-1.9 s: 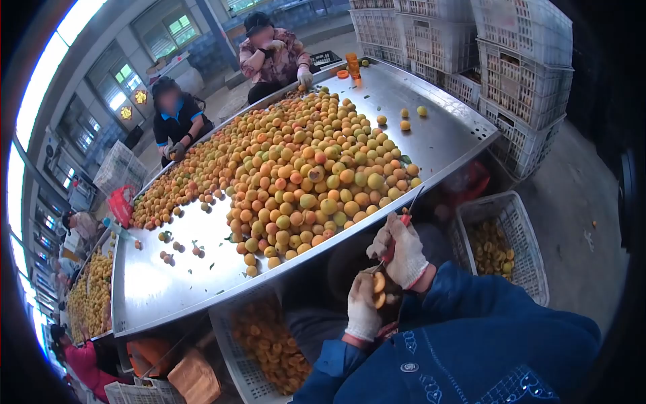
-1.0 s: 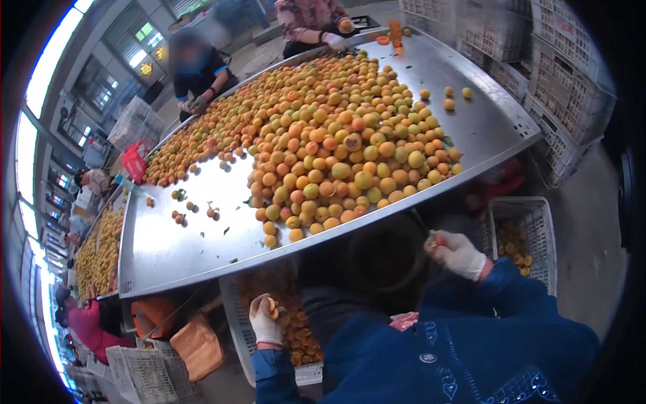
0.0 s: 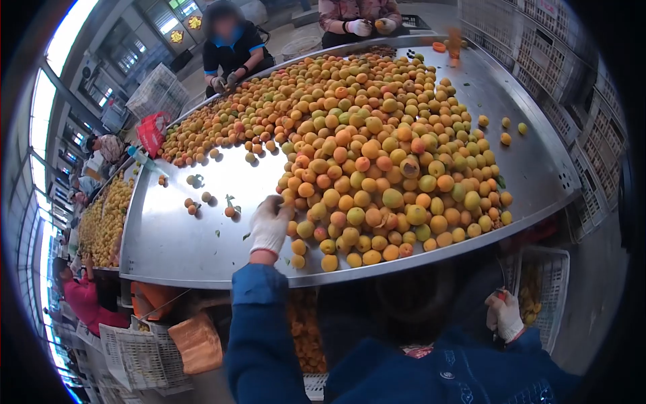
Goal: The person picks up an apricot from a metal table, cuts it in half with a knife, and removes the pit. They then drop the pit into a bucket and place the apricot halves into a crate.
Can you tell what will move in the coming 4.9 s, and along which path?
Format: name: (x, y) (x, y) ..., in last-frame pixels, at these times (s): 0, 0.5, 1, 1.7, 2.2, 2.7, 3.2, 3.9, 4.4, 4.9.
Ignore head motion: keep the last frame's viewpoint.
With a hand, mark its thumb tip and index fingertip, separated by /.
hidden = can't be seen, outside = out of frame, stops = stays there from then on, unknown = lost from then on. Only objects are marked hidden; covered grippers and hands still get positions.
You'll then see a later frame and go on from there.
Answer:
red-handled knife: (503, 293) (501, 286) (498, 282) (498, 284) (502, 288) (479, 305) (457, 331) (472, 316) (439, 343) (443, 322)
orange apricot: hidden hidden hidden (303, 164) (345, 219) (391, 308) (431, 332) (432, 335) (421, 330) (414, 339)
left hand: (288, 205)/(280, 201) (312, 188)/(301, 185) (307, 159)/(297, 156) (292, 159)/(306, 158) (346, 226)/(349, 199) (407, 320)/(393, 271) (415, 326)/(446, 316) (418, 331)/(438, 323) (403, 333)/(425, 324) (393, 343)/(414, 325)
right hand: (493, 300)/(491, 304) (493, 290)/(491, 296) (490, 286)/(488, 294) (490, 290)/(488, 294) (492, 295)/(492, 299) (470, 317)/(469, 317) (437, 352)/(442, 323) (450, 335)/(450, 327) (436, 351)/(443, 341) (441, 330)/(449, 322)

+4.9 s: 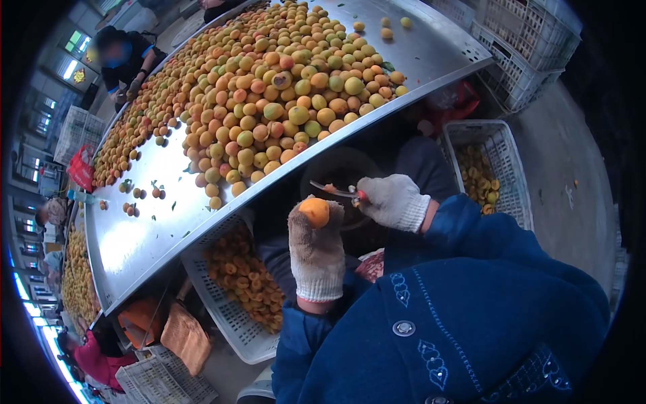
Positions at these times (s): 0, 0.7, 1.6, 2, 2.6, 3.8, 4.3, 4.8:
red-handled knife: (356, 196) (360, 166) (355, 174) (359, 198) (348, 212) (360, 207) (357, 217) (353, 219)
orange apricot: (314, 212) (316, 213) (311, 205) (315, 212) (326, 214) (329, 213) (323, 207) (322, 206)
left hand: (284, 218)/(311, 200) (289, 215)/(318, 200) (315, 212)/(306, 192) (309, 219)/(317, 198) (304, 220)/(328, 197) (315, 215)/(325, 198) (303, 213)/(313, 190) (307, 211)/(315, 190)
right hand: (358, 205)/(365, 195) (355, 174)/(359, 189) (351, 184)/(352, 192) (353, 217)/(354, 211) (344, 228)/(344, 214) (362, 205)/(369, 231) (354, 230)/(362, 231) (350, 233)/(356, 232)

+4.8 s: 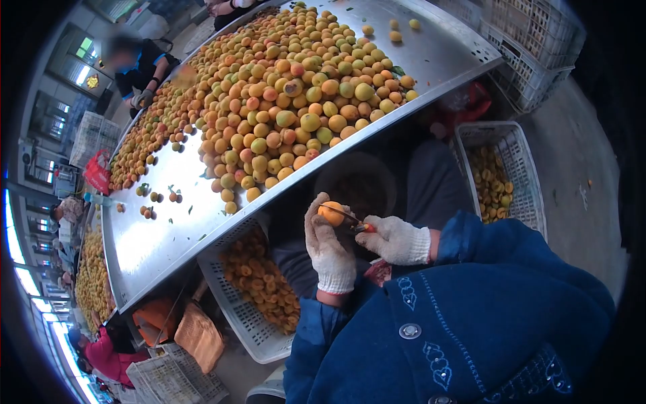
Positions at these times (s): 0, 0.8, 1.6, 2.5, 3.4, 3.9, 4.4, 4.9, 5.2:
red-handled knife: (361, 225) (359, 215) (352, 226) (361, 222) (322, 222) (282, 146) (282, 139) (284, 142) (292, 149)
orange apricot: (331, 213) (340, 208) (334, 221) (347, 222) (300, 222) (239, 197) (237, 174) stops
left hand: (316, 218)/(324, 197) (325, 206)/(341, 195) (324, 217)/(338, 205) (347, 228)/(347, 203) (305, 227)/(299, 206) (239, 205)/(234, 187) (239, 181)/(242, 165) stops
right hand: (358, 239)/(364, 238) (356, 229)/(361, 212) (353, 239)/(358, 230) (367, 234)/(367, 214) (324, 235)/(317, 216) (289, 154)/(283, 148) (295, 142)/(276, 142) (290, 147)/(275, 144) (293, 151)/(278, 146)

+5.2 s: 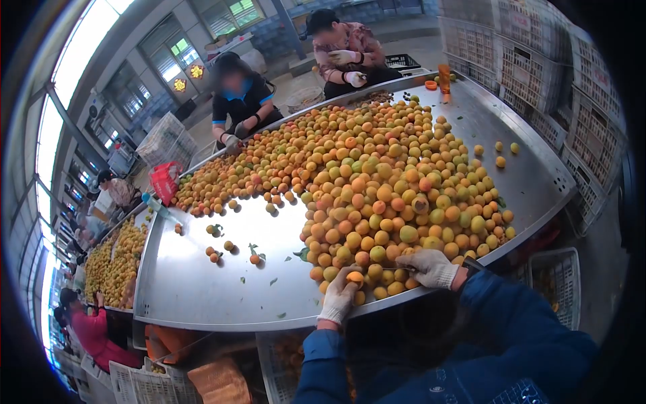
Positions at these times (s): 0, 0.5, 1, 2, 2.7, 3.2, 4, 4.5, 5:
red-handled knife: (412, 268) (411, 267) (411, 268) (412, 273) (470, 325) (474, 309) (513, 305) (517, 306) (504, 291)
orange apricot: (354, 279) (354, 277) (354, 277) (402, 319) (448, 339) (443, 336) (451, 347) (464, 348) (465, 350)
left hand: (354, 284)/(359, 271) (355, 283)/(357, 270) (355, 281)/(356, 269) (402, 321)/(398, 307) (452, 341)/(448, 328) (441, 340)/(439, 325) (460, 349)/(452, 331) (473, 349)/(470, 337) (465, 334)/(469, 332)
right hand: (413, 270)/(399, 261) (410, 269)/(398, 259) (410, 268)/(399, 259) (417, 276)/(407, 265) (459, 341)/(453, 332) (463, 321)/(456, 317) (503, 303)/(495, 295) (503, 310)/(498, 304) (502, 274)/(500, 278)

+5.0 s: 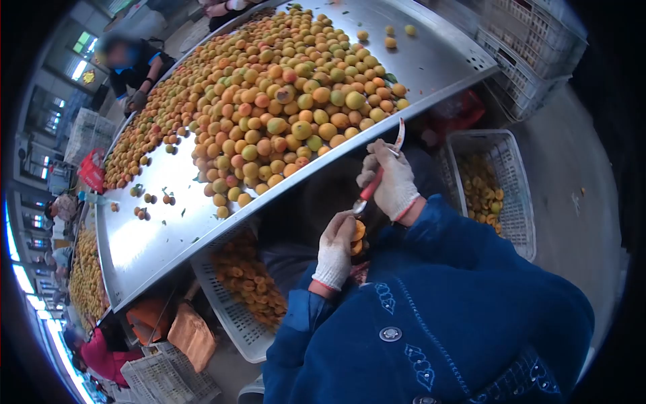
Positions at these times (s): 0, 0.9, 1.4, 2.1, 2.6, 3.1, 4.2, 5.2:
red-handled knife: (387, 162) (382, 185) (429, 194) (365, 134) (357, 146) (356, 150) (354, 200) (374, 183)
orange apricot: hidden hidden hidden (311, 153) (346, 177) (345, 177) (325, 212) (360, 200)
left hand: (347, 217)/(358, 215) (227, 184)/(225, 182) (277, 150)/(267, 136) (318, 165)/(301, 145) (322, 181)/(327, 173) (332, 198)/(330, 188) (324, 220)/(325, 196) (340, 207)/(338, 194)
right hand: (377, 142)/(378, 147) (378, 194)/(374, 204) (421, 204)/(423, 206) (351, 153)/(350, 146) (352, 161)/(344, 170) (353, 155)/(347, 172) (342, 227)/(340, 207) (359, 215)/(359, 192)

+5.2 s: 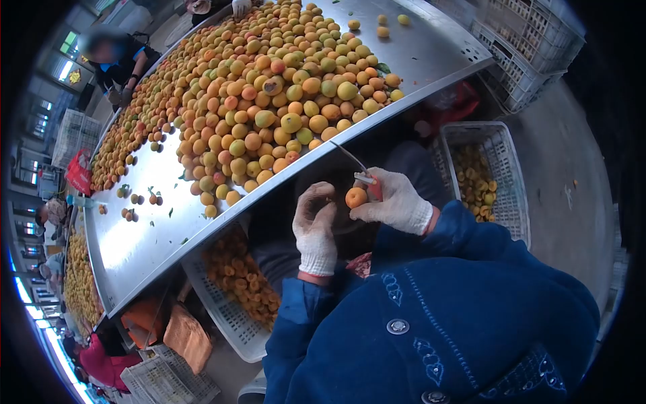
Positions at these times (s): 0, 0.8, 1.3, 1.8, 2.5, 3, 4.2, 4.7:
red-handled knife: (370, 180) (364, 172) (359, 179) (351, 209) (349, 206) (361, 208) (350, 216) (348, 213)
orange apricot: (356, 198) (346, 190) (328, 203) (333, 208) (332, 214) (325, 204) (322, 201) (327, 199)
left hand: (334, 205)/(332, 191) (329, 203)/(331, 190) (318, 206)/(333, 188) (336, 215)/(329, 190) (337, 221)/(328, 201) (326, 208)/(328, 189) (325, 208)/(321, 183) (315, 201)/(329, 183)
right hand: (355, 214)/(355, 189) (346, 199)/(340, 183) (350, 201)/(344, 191) (347, 224)/(357, 218) (346, 207)/(350, 228) (357, 218)/(356, 224) (343, 231)/(347, 220) (340, 227)/(345, 213)

